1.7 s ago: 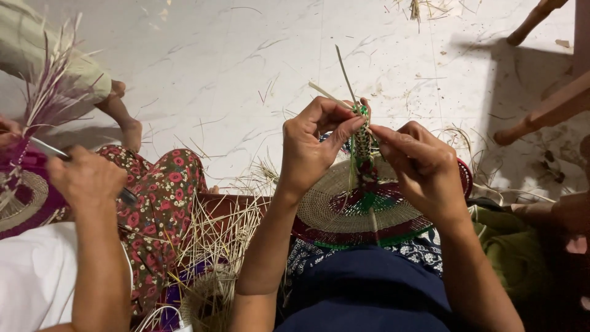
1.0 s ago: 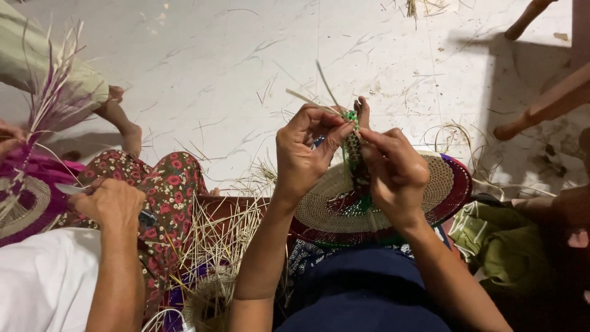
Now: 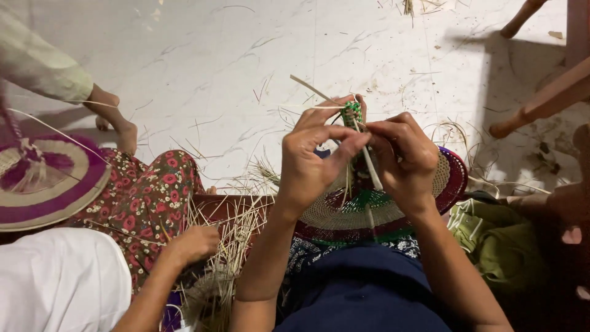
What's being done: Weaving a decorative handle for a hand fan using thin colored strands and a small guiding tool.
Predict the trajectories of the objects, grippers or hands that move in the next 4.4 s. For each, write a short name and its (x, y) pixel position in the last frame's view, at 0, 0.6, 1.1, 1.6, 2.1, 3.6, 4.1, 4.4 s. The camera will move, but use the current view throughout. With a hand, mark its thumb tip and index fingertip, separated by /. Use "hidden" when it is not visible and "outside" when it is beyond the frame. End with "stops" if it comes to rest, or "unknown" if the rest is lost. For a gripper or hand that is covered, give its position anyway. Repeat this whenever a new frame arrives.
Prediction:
left hand: (364, 138)/(358, 138) (349, 125)/(345, 122) (347, 123)/(342, 121) (350, 119)/(348, 116) (363, 127)/(356, 124) (362, 129)/(353, 120) (363, 128)/(356, 122) (354, 127)/(347, 121)
right hand: (370, 130)/(366, 125) (367, 132)/(365, 126) (374, 129)/(366, 128) (370, 144)/(370, 129) (369, 139)/(375, 128) (389, 155)/(376, 137) (388, 151)/(371, 133) (370, 142)/(364, 128)

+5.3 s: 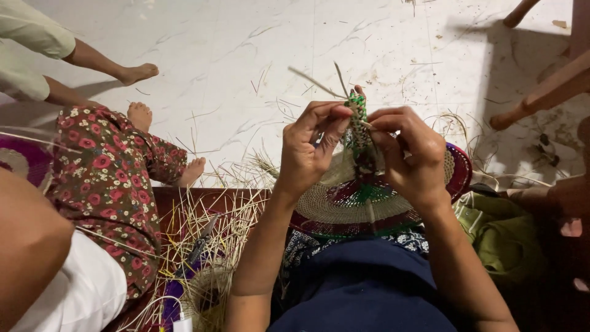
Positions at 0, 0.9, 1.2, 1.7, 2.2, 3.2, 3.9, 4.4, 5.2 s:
round woven hand fan with braided handle: (367, 173) (368, 174) (367, 174) (365, 174) (364, 173) (364, 172) (365, 173) (368, 175) (351, 173)
left hand: (349, 123)/(350, 115) (354, 128)/(346, 127) (354, 123)/(347, 118) (350, 117)/(343, 115) (353, 116)/(346, 115) (349, 116)/(344, 117) (352, 116)/(346, 116) (365, 126)/(358, 118) (350, 118)/(338, 93)
right hand: (373, 128)/(369, 127) (370, 133)/(369, 129) (369, 133)/(369, 128) (374, 138)/(364, 128) (371, 139)/(361, 123) (370, 136)/(360, 121) (367, 138)/(362, 120) (372, 130)/(373, 130) (380, 124)/(368, 110)

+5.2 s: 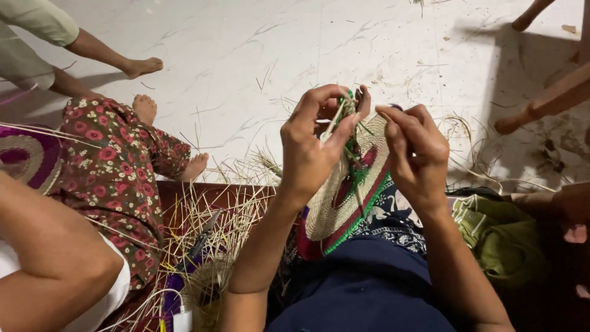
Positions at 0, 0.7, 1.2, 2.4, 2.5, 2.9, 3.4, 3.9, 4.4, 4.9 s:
round woven hand fan with braided handle: (358, 172) (360, 174) (356, 175) (358, 186) (358, 186) (357, 186) (355, 186) (350, 184) (348, 184) (345, 183)
left hand: (358, 116)/(347, 91) (355, 127)/(352, 100) (347, 126)/(349, 118) (356, 159)/(349, 163) (359, 172)/(351, 171) (340, 136)/(331, 128) (334, 118)/(336, 118) (329, 113)/(325, 114) (329, 117)/(326, 117) (320, 115)/(319, 120)
right hand: (388, 123)/(376, 108) (377, 132)/(361, 115) (359, 132)/(360, 120) (359, 144)/(367, 145) (359, 144)/(367, 145) (355, 145)/(364, 140) (357, 139)/(365, 136) (352, 142)/(359, 139) (347, 147)/(355, 145) (344, 148)/(344, 138)

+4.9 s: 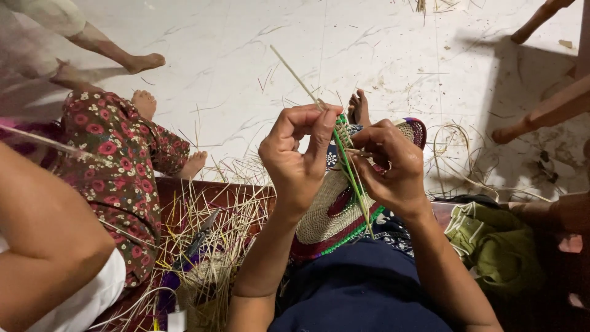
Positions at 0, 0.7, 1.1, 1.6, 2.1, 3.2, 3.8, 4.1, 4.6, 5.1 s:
round woven hand fan with braided handle: (353, 184) (355, 183) (357, 184) (354, 182) (355, 183) (362, 176) (361, 178) (360, 180) (367, 181) (370, 179)
left hand: (332, 116)/(330, 120) (344, 129)/(338, 133) (352, 136)/(346, 131) (345, 128)/(338, 113) (347, 133)/(344, 118) (343, 129)/(339, 115) (349, 129)/(346, 115) (339, 124)/(336, 115) (347, 120)/(349, 110) (369, 137)/(363, 138)
right hand: (352, 150)/(353, 139) (358, 146)/(361, 138) (361, 141)/(363, 142) (358, 184)/(357, 168) (357, 154)/(356, 153) (367, 148)/(361, 129) (370, 145)/(357, 127) (354, 137)/(353, 129) (365, 129)/(368, 127) (367, 126)/(372, 125)

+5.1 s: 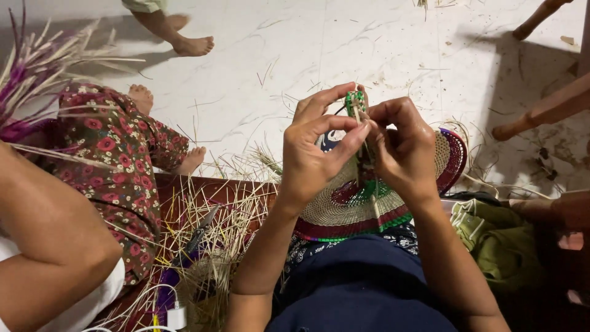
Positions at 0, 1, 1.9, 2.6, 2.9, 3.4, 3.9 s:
left hand: (369, 132)/(363, 134) (365, 109)/(360, 96) (367, 109)/(357, 98) (368, 113)/(363, 109) (366, 117)/(360, 115) (362, 118)/(356, 114) (365, 139)/(362, 110)
right hand: (367, 121)/(372, 120) (379, 124)/(387, 124) (372, 135)/(380, 132) (370, 136)/(377, 134) (369, 136)/(380, 130) (380, 150)/(378, 150) (371, 165)/(368, 145)

